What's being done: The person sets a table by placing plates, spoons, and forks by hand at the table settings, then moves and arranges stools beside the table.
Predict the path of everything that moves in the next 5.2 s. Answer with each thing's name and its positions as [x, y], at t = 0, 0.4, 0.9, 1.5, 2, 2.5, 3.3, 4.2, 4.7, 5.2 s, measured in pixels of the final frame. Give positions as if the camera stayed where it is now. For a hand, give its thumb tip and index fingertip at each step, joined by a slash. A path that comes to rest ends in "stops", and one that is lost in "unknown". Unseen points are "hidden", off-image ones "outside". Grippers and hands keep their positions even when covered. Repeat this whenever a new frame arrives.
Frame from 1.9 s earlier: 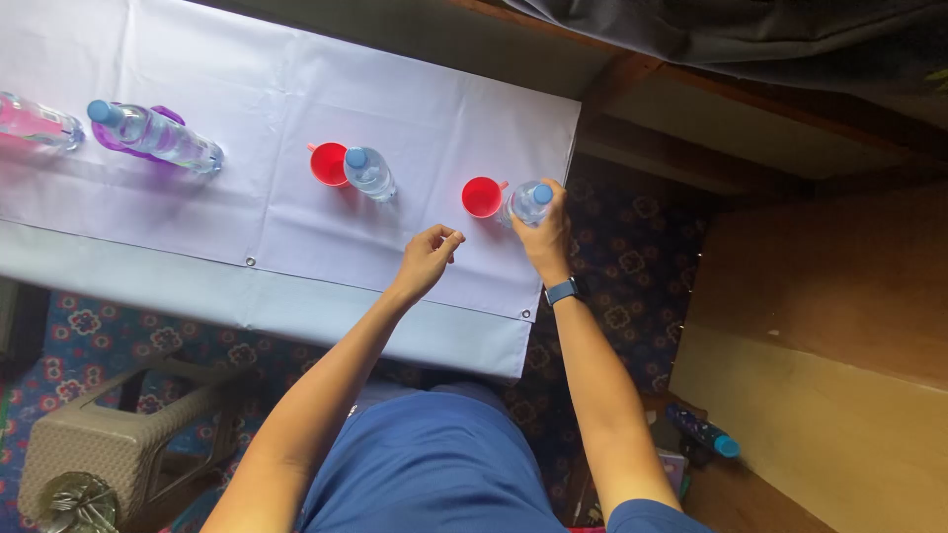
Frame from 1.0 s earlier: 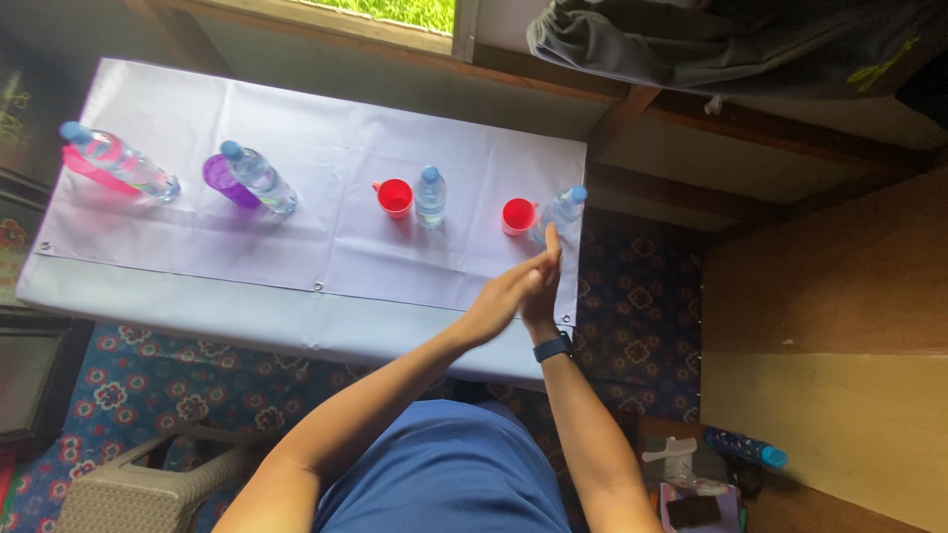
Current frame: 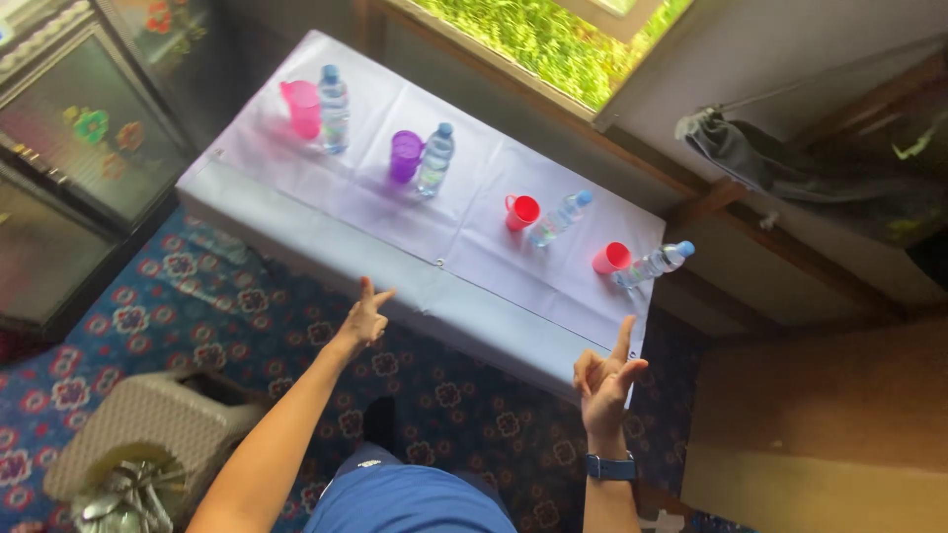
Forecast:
clear glass plate: [130, 495] [130, 495] [130, 495] [130, 495] [130, 495] [106, 446] [145, 443] [474, 218] [482, 194] [489, 186]
amber glass plate: [130, 490] [130, 490] [130, 490] [130, 490] [130, 490] [112, 445] [161, 437] [474, 223] [483, 204] [489, 200]
left hand: [363, 278]/[397, 292] [368, 375]/[411, 372] [356, 527]/[373, 532] outside [147, 468]/[149, 467] [143, 454]/[162, 448] [179, 442]/[177, 415] [433, 209]/[442, 209] [448, 202]/[451, 201] [453, 196]/[454, 194]
right hand: [646, 367]/[620, 316] [506, 443]/[493, 385] outside [318, 476]/[334, 464] [197, 394]/[213, 389] [193, 393]/[215, 390] [243, 383]/[256, 390] [525, 226]/[507, 244] [527, 198]/[523, 214] [529, 188]/[524, 207]

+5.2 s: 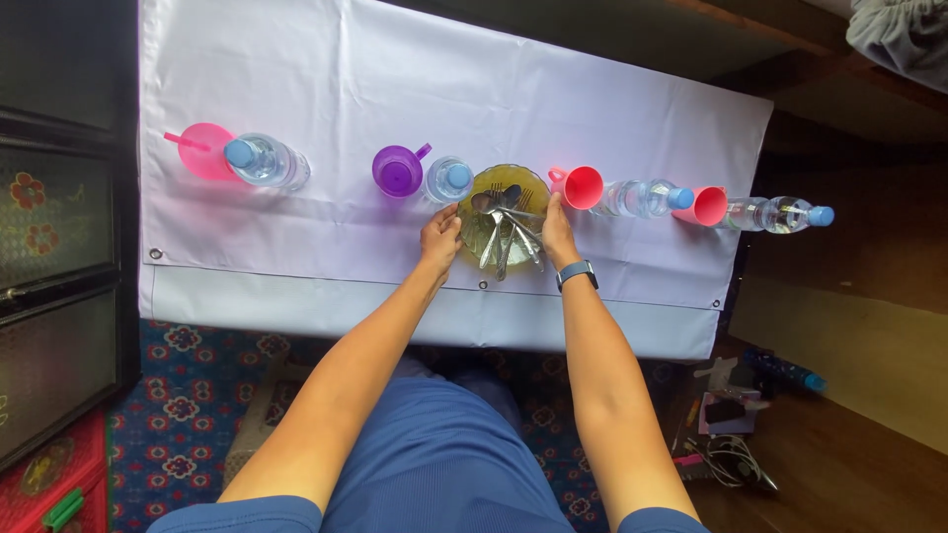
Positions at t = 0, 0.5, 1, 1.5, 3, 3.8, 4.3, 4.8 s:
clear glass plate: [505, 219] [500, 215] [500, 215] [500, 215] [492, 222] [348, 291] [237, 269] [228, 263]
metal spoon with ornate handle: hidden hidden hidden hidden [495, 222] [350, 283] [238, 260] [230, 255]
left hand: [458, 220]/[456, 205] [445, 231]/[444, 222] [438, 271]/[438, 264] [456, 252]/[454, 243] [457, 255]/[449, 251] [305, 316]/[302, 308] [210, 299]/[204, 292] [209, 297]/[202, 288]
right hand: [557, 195]/[548, 198] [565, 218]/[559, 227] [551, 232]/[554, 234] [523, 177]/[534, 178] [519, 180]/[526, 180] [376, 245]/[389, 242] [262, 217]/[270, 216] [255, 219]/[254, 214]

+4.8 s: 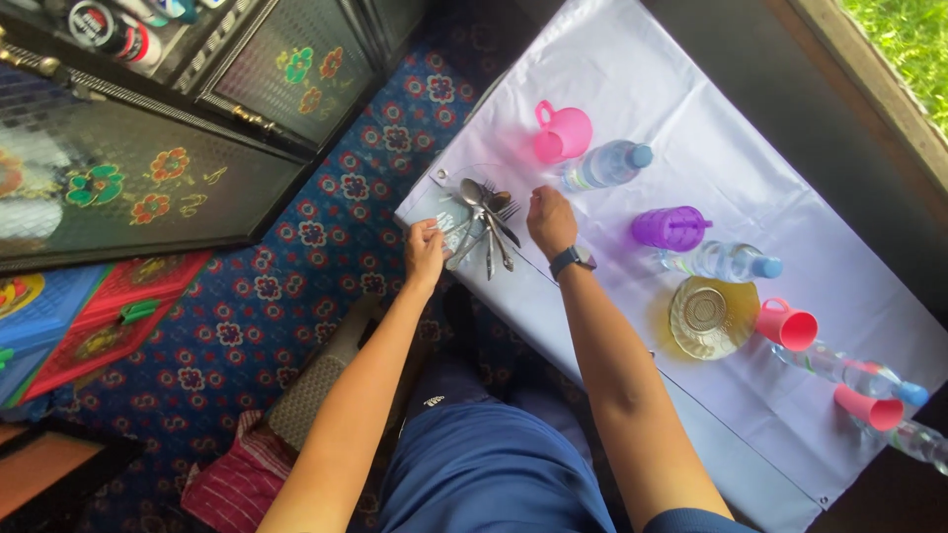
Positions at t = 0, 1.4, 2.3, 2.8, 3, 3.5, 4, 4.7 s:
clear glass plate: [481, 216] [487, 238] stops
clear glass plate with ring base: [709, 314] [707, 314] [627, 349] [592, 326] stops
metal spoon with ornate handle: [489, 212] [496, 239] stops
left hand: [441, 233]/[436, 222] [644, 289]/[641, 275] [567, 325]/[560, 319] [538, 324]/[534, 317] [537, 327]/[532, 319] [553, 370]/[552, 357] [632, 318]/[628, 304] [654, 291]/[647, 274]
right hand: [535, 198]/[535, 193] [730, 329]/[727, 325] [649, 347]/[656, 332] [622, 311]/[632, 294] [616, 311]/[628, 293] [641, 370]/[643, 363] [729, 367]/[727, 364] [746, 345]/[747, 338]

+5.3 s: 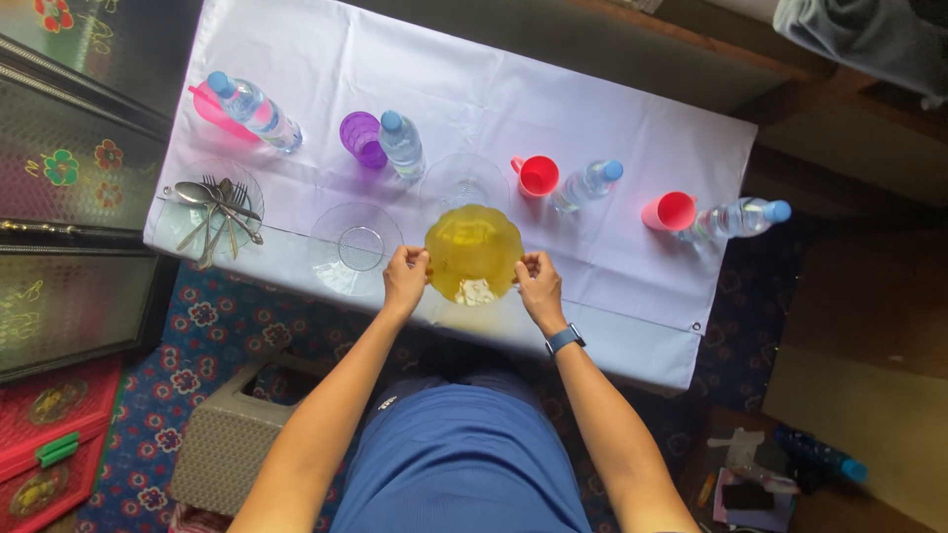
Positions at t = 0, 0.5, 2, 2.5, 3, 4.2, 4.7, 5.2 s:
amber glass plate: [472, 255] [511, 341] [653, 364] stops
patterned clear glass plate: [467, 185] [467, 185] [467, 185] [467, 185] [462, 213] [521, 323] [519, 339] [519, 339]
left hand: [424, 255]/[423, 255] [466, 323]/[467, 308] [504, 322]/[501, 315] [426, 247]/[425, 241] [426, 217]/[419, 205] [474, 336]/[475, 331] [450, 352]/[484, 356] [365, 418]/[380, 410]
right hand: [519, 263]/[522, 262] [555, 344]/[558, 333] [631, 310]/[636, 300] [520, 245]/[526, 235] [502, 230]/[512, 218] [557, 308]/[562, 292] [490, 411]/[486, 370] [402, 373]/[403, 353]

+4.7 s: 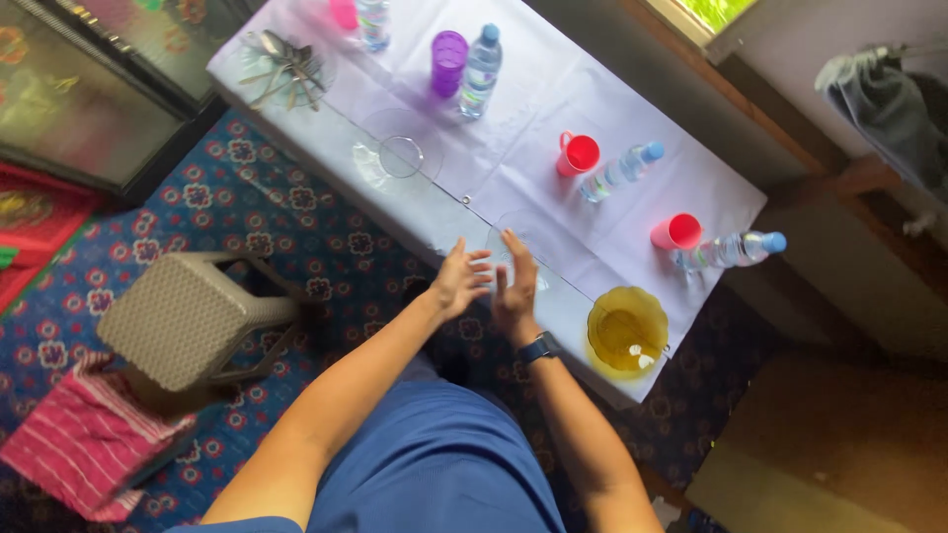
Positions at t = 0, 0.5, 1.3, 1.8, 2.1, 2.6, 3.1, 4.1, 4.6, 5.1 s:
plain metal spoon: hidden hidden [300, 81] [325, 95] [339, 58] [434, 184] [425, 199] [408, 203] stops
metal spoon with ornate handle: [289, 65] [289, 65] [289, 65] [289, 65] [289, 65] [289, 65] [289, 65] [289, 65] [289, 65] [314, 105]
left hand: [463, 240]/[490, 259] [382, 242]/[394, 246] [261, 166]/[269, 164] [258, 149]/[267, 149] [286, 147]/[293, 149] [388, 193]/[390, 190] [403, 237]/[416, 215] [297, 170]/[296, 171] [290, 154]/[297, 162] [292, 155]/[300, 161]
right hand: [498, 262]/[502, 237] [430, 213]/[436, 200] [312, 87]/[323, 84] [329, 100]/[337, 103] [346, 86]/[353, 94] [438, 214]/[442, 217] [430, 224]/[434, 229] [350, 168]/[358, 176] [343, 153]/[350, 162] [348, 143]/[350, 150]

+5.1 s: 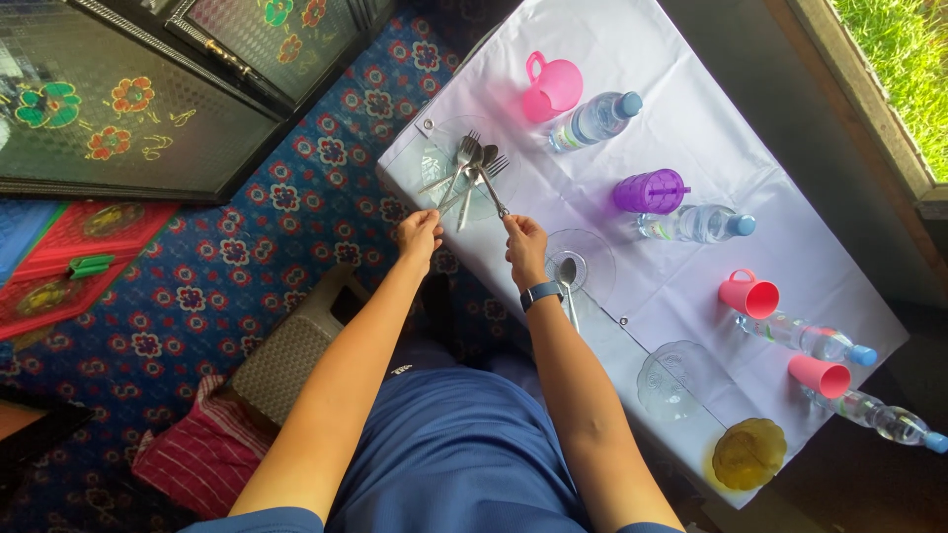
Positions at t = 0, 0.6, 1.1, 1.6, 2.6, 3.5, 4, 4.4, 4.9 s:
metal spoon with ornate handle: [487, 182] [530, 173] [634, 284] [661, 388] [666, 405] stops
left hand: [435, 211]/[438, 214] [434, 209]/[436, 210] [489, 269]/[485, 256] [640, 424]/[643, 408] [647, 424]/[639, 414] [422, 231]/[410, 223] [428, 213]/[418, 211] [422, 213]/[423, 212] [425, 209]/[425, 207]
right hand: [507, 217]/[506, 222] [544, 221]/[542, 227] [646, 338]/[643, 337] [668, 434]/[664, 430] [666, 429]/[654, 424] [500, 270]/[507, 265] [451, 207]/[457, 219] [453, 207]/[455, 223] [470, 222]/[467, 231]

